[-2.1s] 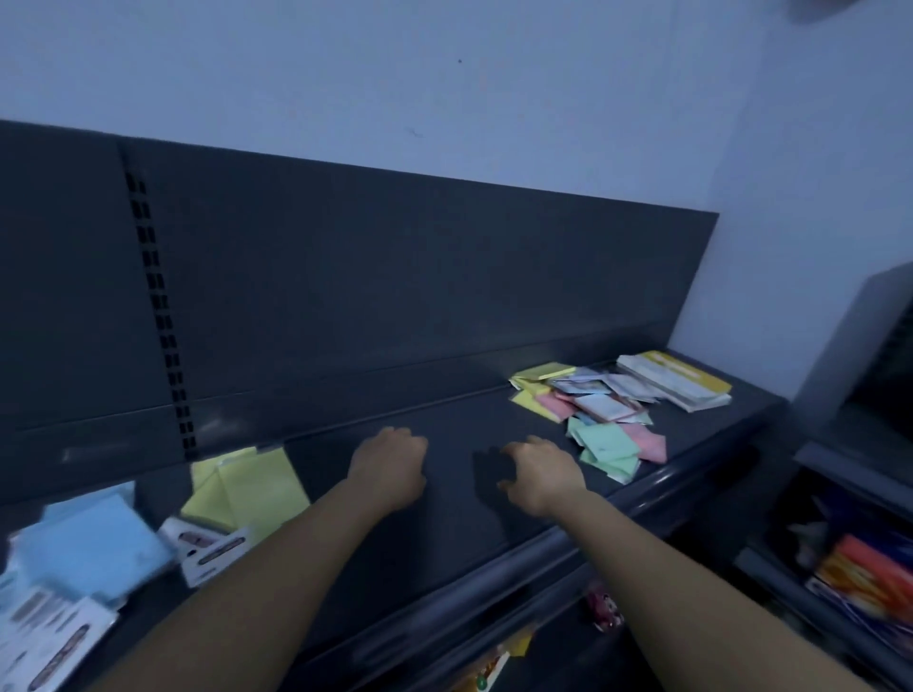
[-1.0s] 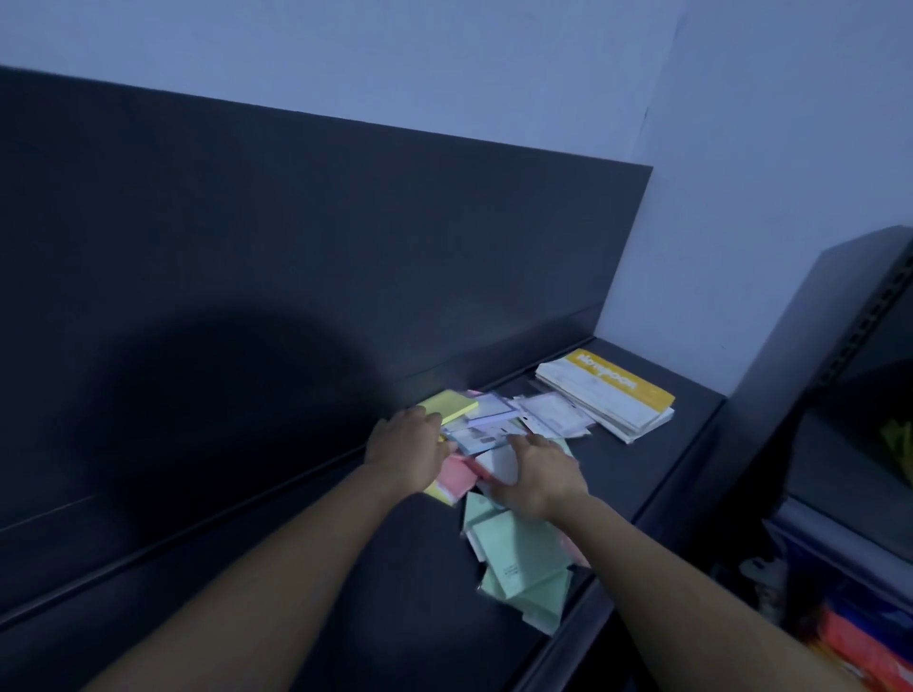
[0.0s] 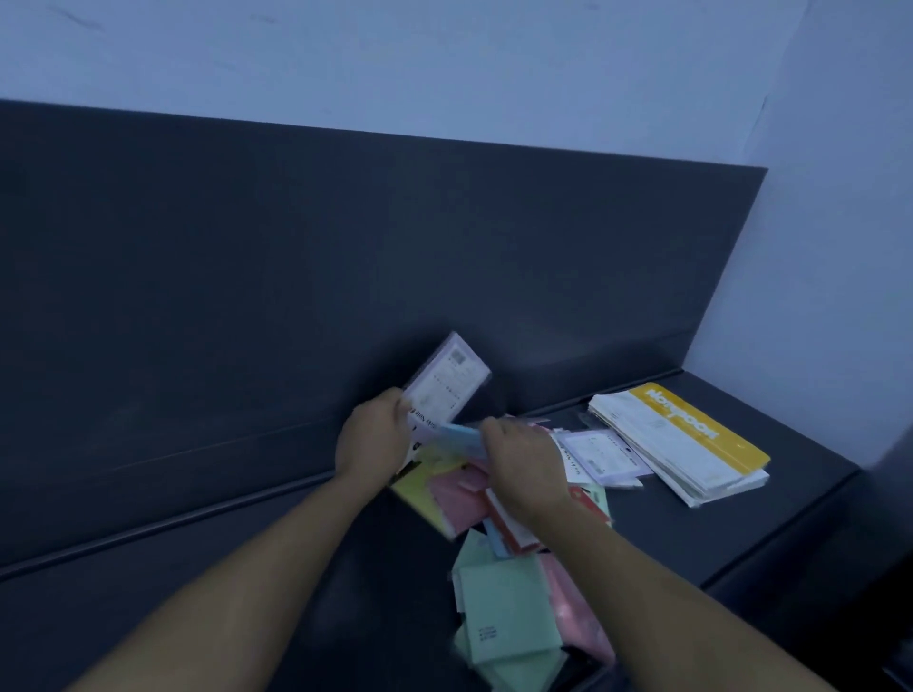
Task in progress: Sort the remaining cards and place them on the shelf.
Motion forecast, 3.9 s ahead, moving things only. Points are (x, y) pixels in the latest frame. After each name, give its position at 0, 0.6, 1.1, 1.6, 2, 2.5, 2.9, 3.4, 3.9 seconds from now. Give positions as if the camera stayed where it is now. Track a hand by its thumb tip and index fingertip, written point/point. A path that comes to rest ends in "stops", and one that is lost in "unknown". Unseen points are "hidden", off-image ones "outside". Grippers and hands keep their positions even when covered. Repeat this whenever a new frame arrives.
purple-bordered sticky note pack: (447, 380) (190, 442) outside outside hidden hidden hidden hidden hidden
yellow sticky note pack: (419, 432) (182, 550) outside outside hidden hidden hidden hidden hidden
blue sticky note pack with white printed back: (459, 441) (288, 499) outside outside outside outside stops
left hand: (401, 394)/(400, 425) (96, 485)/(126, 468) outside unknown
right hand: (476, 506)/(492, 461) (331, 469)/(322, 480) outside outside outside unknown

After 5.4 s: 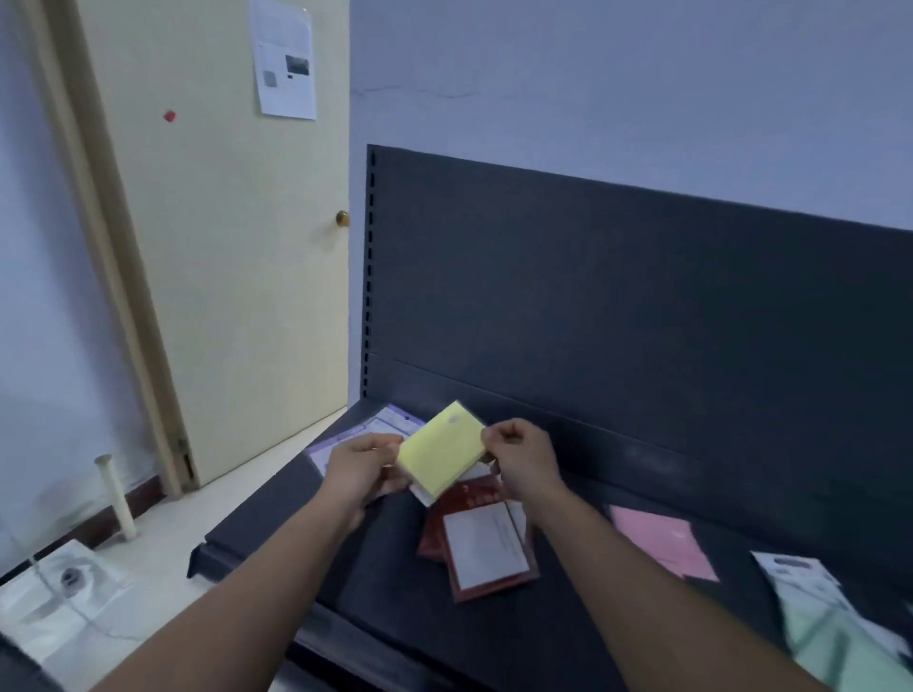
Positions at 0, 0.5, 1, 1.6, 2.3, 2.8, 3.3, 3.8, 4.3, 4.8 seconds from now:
yellow sticky note pack: (442, 449) (690, 527) outside outside outside stops
left hand: (394, 450)/(404, 446) (619, 521)/(632, 511) outside outside outside outside outside outside outside outside
right hand: (486, 433)/(484, 441) (792, 569)/(763, 552) outside outside outside outside unknown

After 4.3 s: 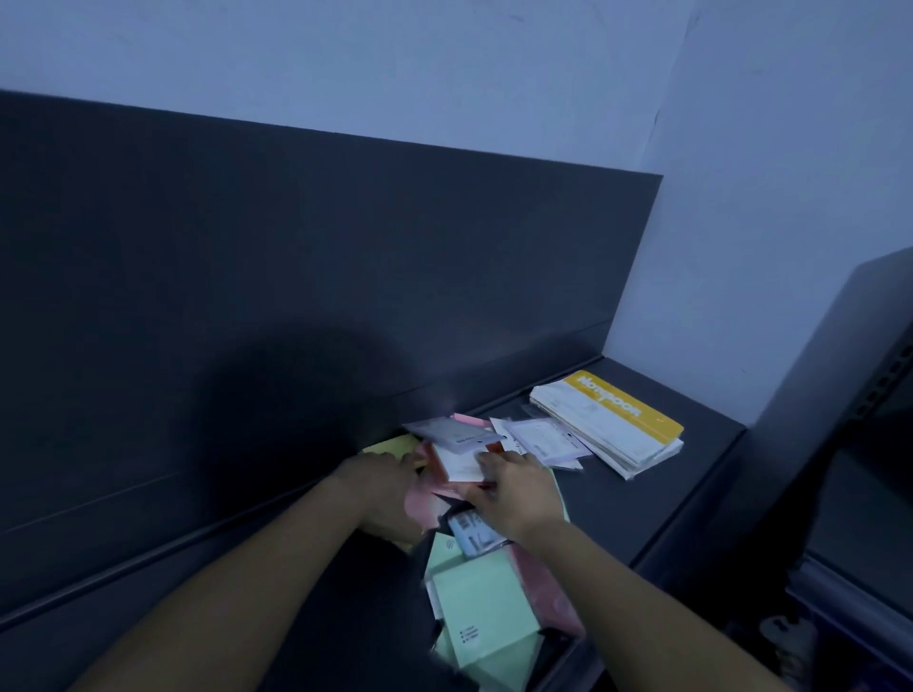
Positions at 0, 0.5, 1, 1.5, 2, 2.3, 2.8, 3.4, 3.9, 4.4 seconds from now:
red and white card pack: (459, 462) (434, 481) (434, 476) (429, 473) (420, 484) (374, 500) (124, 671) hidden hidden hidden
pink sticky note pad: (424, 507) (395, 536) (392, 530) (390, 533) (376, 539) (311, 553) outside hidden hidden hidden
yellow sticky note pack with white header: (399, 537) (381, 528) (364, 520) (356, 519) (398, 531) (341, 523) outside hidden hidden hidden
left hand: (427, 526)/(413, 464) (402, 520)/(366, 473) (396, 462)/(388, 471) (397, 498)/(375, 498) (385, 531)/(366, 512) (308, 540)/(310, 521) outside unknown
right hand: (461, 482)/(478, 457) (442, 506)/(454, 473) (438, 500)/(449, 472) (435, 497)/(443, 466) (452, 498)/(436, 474) (434, 505)/(392, 483) (209, 633)/(132, 651) unknown

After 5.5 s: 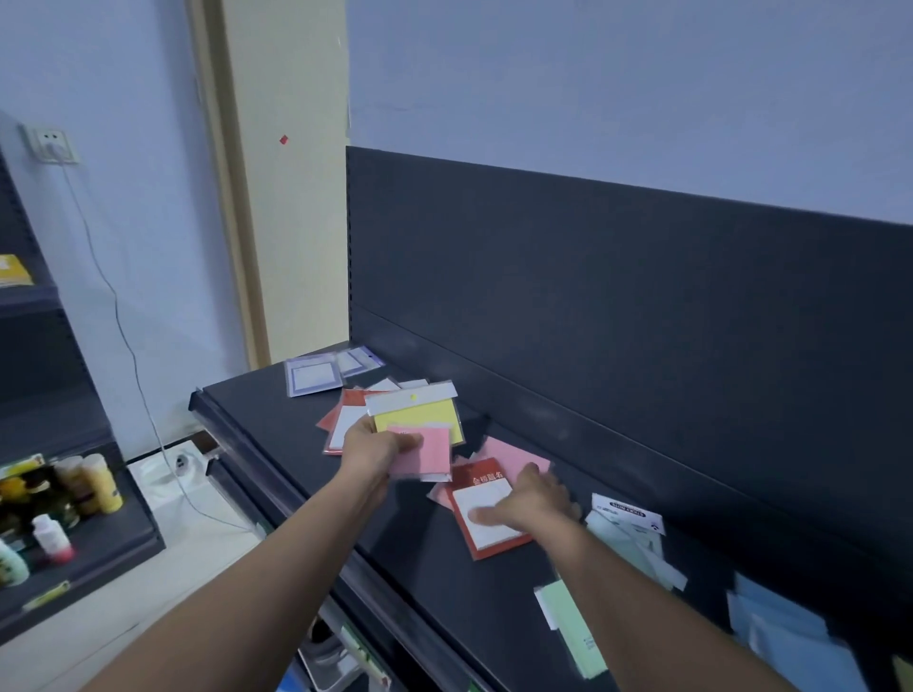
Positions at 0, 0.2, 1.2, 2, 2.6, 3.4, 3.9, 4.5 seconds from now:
red and white card pack: (486, 507) (483, 490) (364, 417) stops
pink sticky note pad: (419, 452) (405, 450) (330, 411) (453, 479) stops
yellow sticky note pack with white header: (415, 414) (401, 411) (321, 376) (475, 429) (751, 579) outside outside outside
left hand: (419, 441)/(403, 421) (403, 442)/(390, 422) (322, 404)/(316, 389) (452, 418)/(460, 422) (698, 576)/(705, 543) outside outside unknown
right hand: (469, 507)/(523, 479) (470, 502)/(514, 469) (350, 387)/(371, 398) (517, 427)/(515, 435) (817, 601)/(831, 575) outside outside unknown

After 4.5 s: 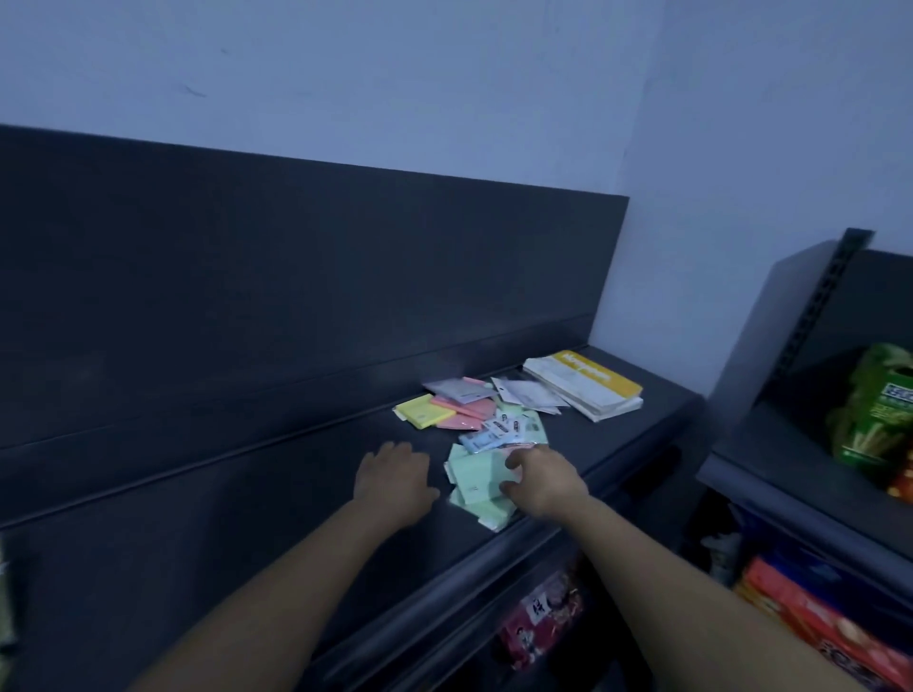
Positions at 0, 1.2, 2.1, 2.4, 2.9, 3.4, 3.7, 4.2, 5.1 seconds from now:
green sticky note pad: (482, 475) (480, 472) (220, 517) outside hidden hidden hidden hidden hidden
pair of pink sticky note pads: hidden (532, 461) (335, 475) (57, 601) hidden hidden hidden hidden hidden
left hand: (439, 487)/(422, 465) (482, 476)/(465, 455) (202, 513)/(183, 526) outside unknown
right hand: (500, 480)/(508, 460) (519, 443)/(530, 441) (340, 426)/(344, 429) (132, 497)/(141, 499) outside unknown

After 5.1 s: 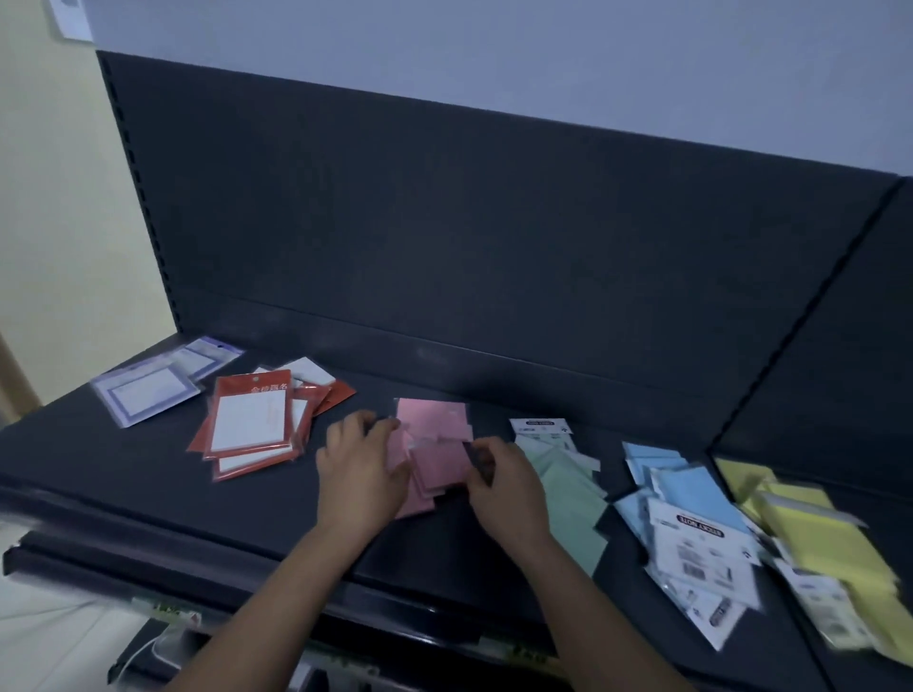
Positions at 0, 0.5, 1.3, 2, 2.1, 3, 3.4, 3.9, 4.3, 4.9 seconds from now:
pair of pink sticky note pads: (428, 471) (406, 464) stops
left hand: (407, 456)/(395, 412) (674, 531)/(669, 477) outside outside outside outside outside outside outside outside
right hand: (470, 470)/(468, 449) (754, 535)/(757, 493) outside outside outside outside outside outside outside outside

